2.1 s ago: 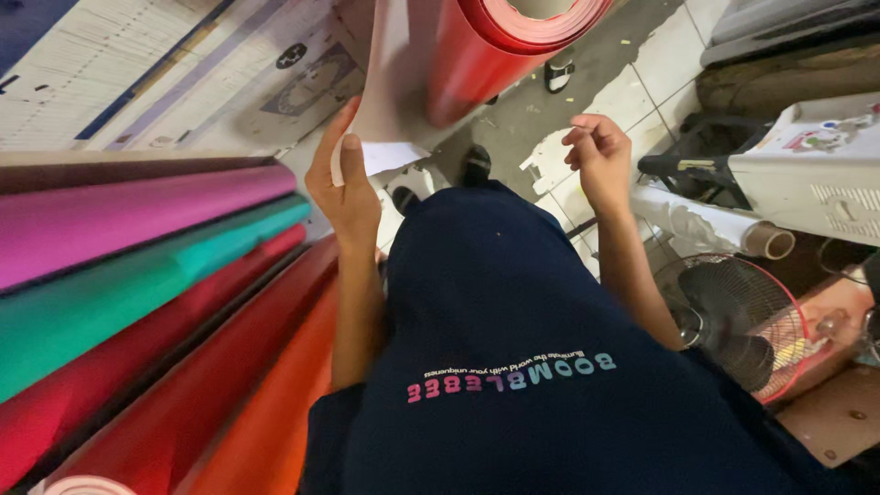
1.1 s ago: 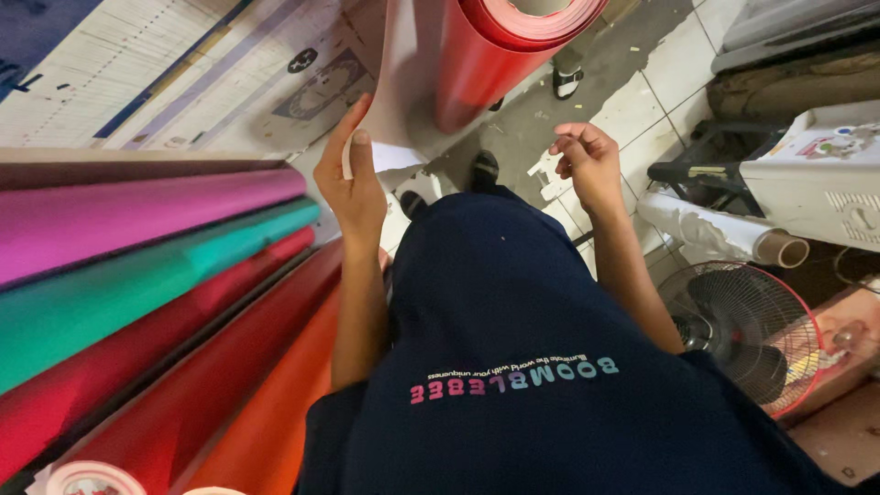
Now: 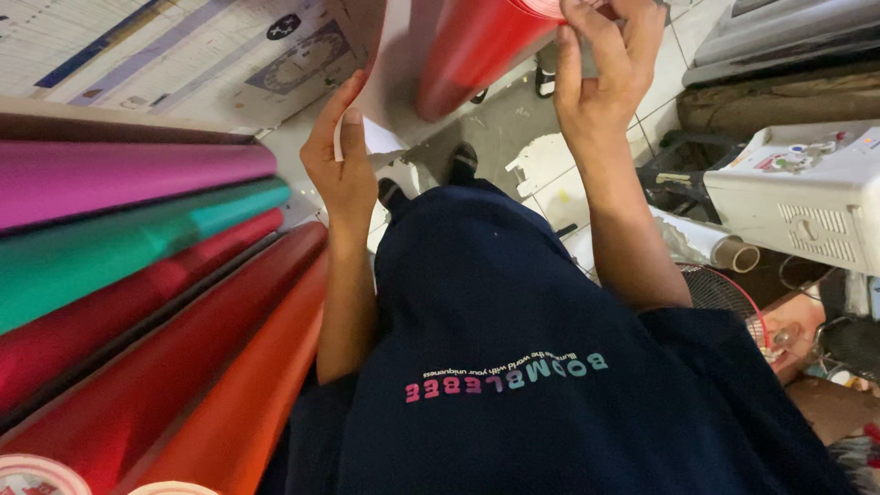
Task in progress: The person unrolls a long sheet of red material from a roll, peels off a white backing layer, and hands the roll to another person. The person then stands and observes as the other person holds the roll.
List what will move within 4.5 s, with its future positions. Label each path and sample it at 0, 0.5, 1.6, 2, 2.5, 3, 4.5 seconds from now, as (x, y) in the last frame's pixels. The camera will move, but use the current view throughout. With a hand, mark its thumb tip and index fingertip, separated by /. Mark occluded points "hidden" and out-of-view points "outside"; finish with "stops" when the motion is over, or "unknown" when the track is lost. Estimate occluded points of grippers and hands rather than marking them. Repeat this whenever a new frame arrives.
red vinyl roll with white-backed sheet: (470, 48) (462, 50) (462, 49) (498, 6) (497, 19) (436, 25) (432, 2)
left hand: (352, 111)/(354, 78) (354, 113)/(356, 82) (352, 114)/(352, 84) (337, 109)/(334, 77) (340, 121)/(335, 94) (336, 127)/(333, 94) (343, 115)/(332, 83)
right hand: (561, 28)/(568, 4) (556, 26)/(560, 7) (566, 24)/(568, 0) outside unknown

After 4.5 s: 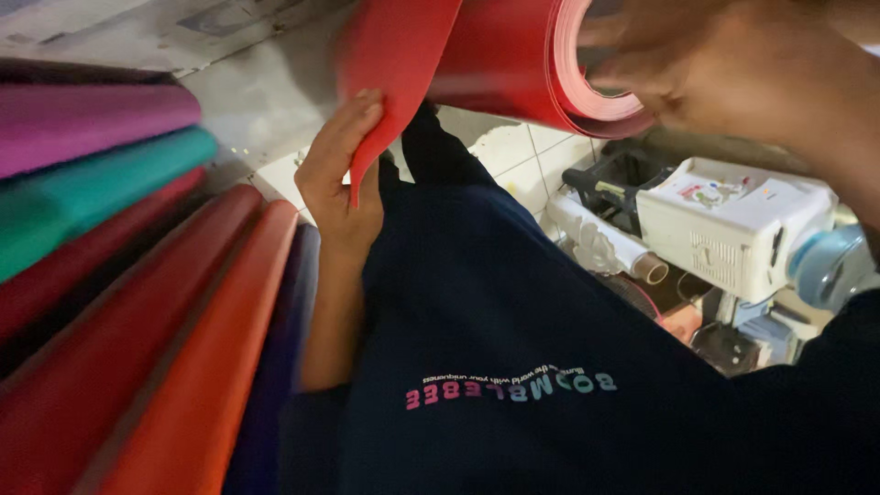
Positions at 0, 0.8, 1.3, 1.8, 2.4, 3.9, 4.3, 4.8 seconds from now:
red vinyl roll with white-backed sheet: (509, 58) (554, 68) (509, 76) (486, 76) (505, 81) (482, 73) stops
left hand: (378, 139)/(375, 107) (374, 138)/(376, 104) (355, 141)/(353, 106) (355, 138)/(352, 107) (355, 139)/(353, 105) (350, 143)/(345, 111) stops
right hand: (630, 77)/(602, 65) (785, 116)/(759, 121) (535, 188)/(525, 183) (489, 214)/(480, 207) (488, 215)/(482, 208) (496, 178)/(487, 175) stops

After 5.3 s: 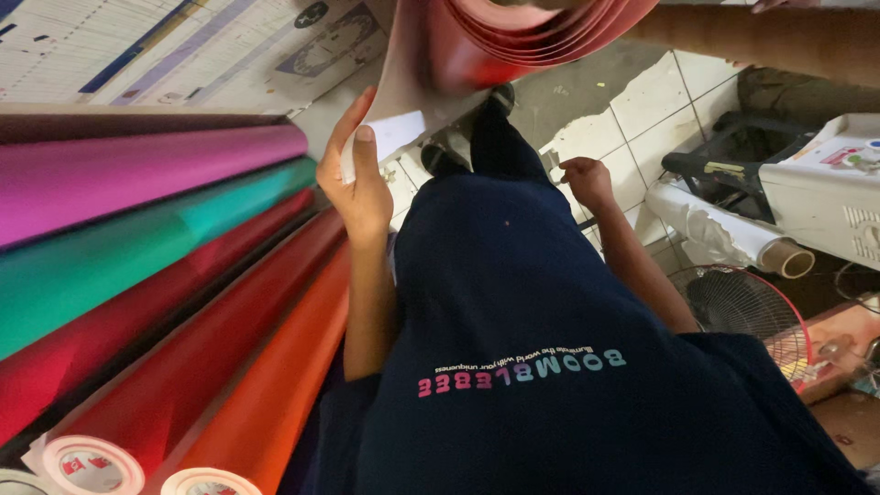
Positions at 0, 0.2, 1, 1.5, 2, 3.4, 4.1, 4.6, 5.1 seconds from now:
red vinyl roll with white-backed sheet: (492, 44) (483, 53) (487, 38) (444, 43) (387, 57) (321, 110) (334, 97) (436, 93) (466, 82)
left hand: (366, 126)/(362, 95) (364, 128)/(361, 96) (367, 115)/(370, 88) (314, 97)/(308, 69) (264, 101)/(266, 81) (133, 108)/(139, 85) (204, 131)/(221, 104) (222, 98)/(239, 77) (202, 37)/(212, 12)
right hand: (561, 162)/(553, 158) (560, 160)/(551, 158) (563, 174)/(555, 174) (549, 200)/(544, 187) (526, 195)/(521, 196) (418, 154)/(425, 149) (504, 188)/(510, 178) (522, 235)/(515, 229) (580, 258)/(573, 254)

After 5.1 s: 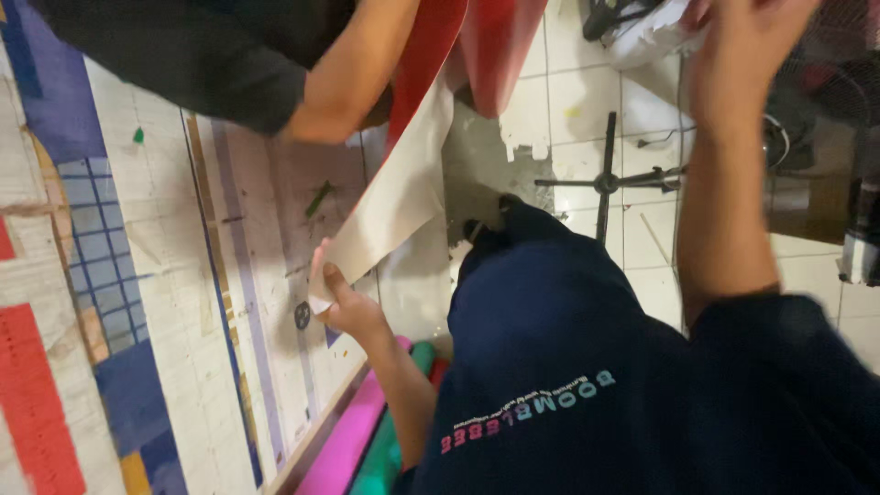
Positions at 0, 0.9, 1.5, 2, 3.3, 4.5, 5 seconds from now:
red vinyl roll with white-backed sheet: (454, 76) (490, 22) (512, 15) outside outside outside outside
left hand: (327, 263)/(318, 248) (310, 288)/(297, 303) (299, 296)/(282, 301) (316, 263)/(303, 251) (325, 252)/(314, 241) (322, 235)/(310, 226) (312, 170)/(305, 169)

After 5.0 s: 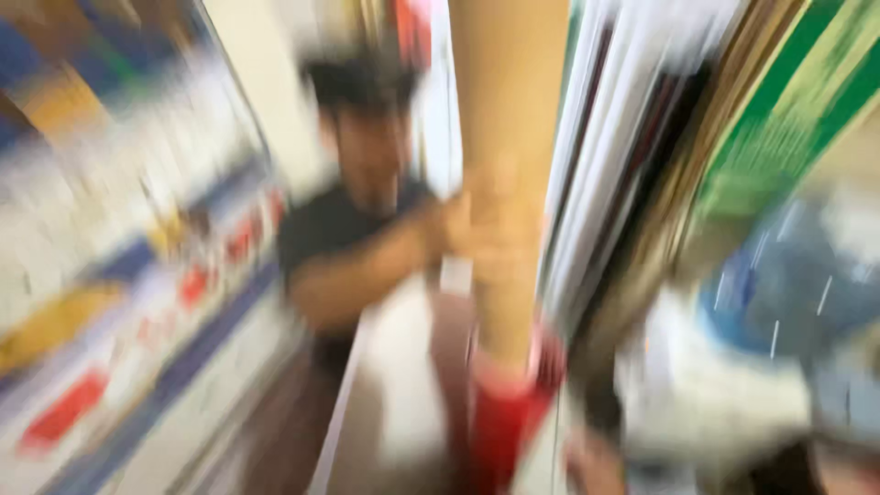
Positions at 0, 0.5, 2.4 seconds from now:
red vinyl roll with white-backed sheet: (502, 412) hidden (466, 420)
right hand: (570, 432)/(563, 433) (566, 410)/(559, 406) (538, 416)/(551, 400)

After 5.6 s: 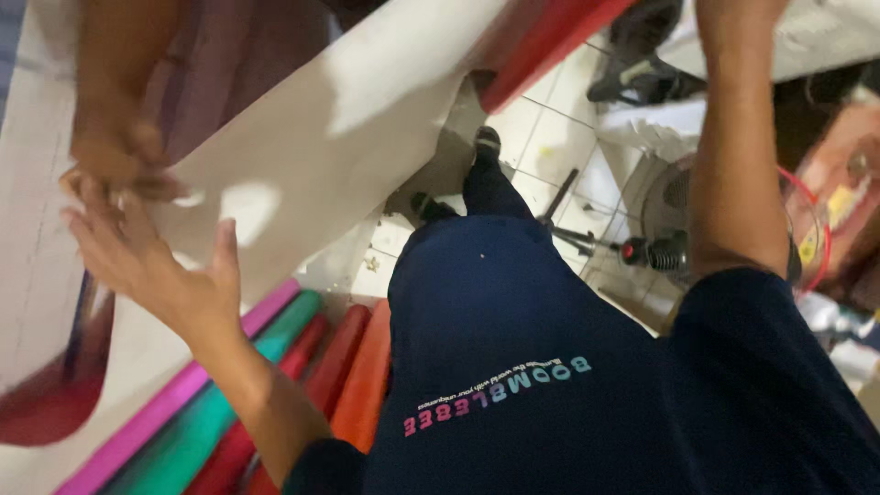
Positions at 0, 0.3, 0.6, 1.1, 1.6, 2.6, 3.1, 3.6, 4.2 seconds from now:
red vinyl roll with white-backed sheet: (344, 138) (351, 121) (323, 122) (260, 169) (260, 169) hidden hidden (270, 234) (247, 258)
small dark cutter knife: hidden hidden (635, 78) (607, 124) (590, 113) hidden hidden hidden hidden
left hand: (230, 219)/(119, 185) (241, 201)/(175, 159) (205, 156)/(142, 115) (308, 208)/(317, 215) (269, 266)/(225, 272) unknown

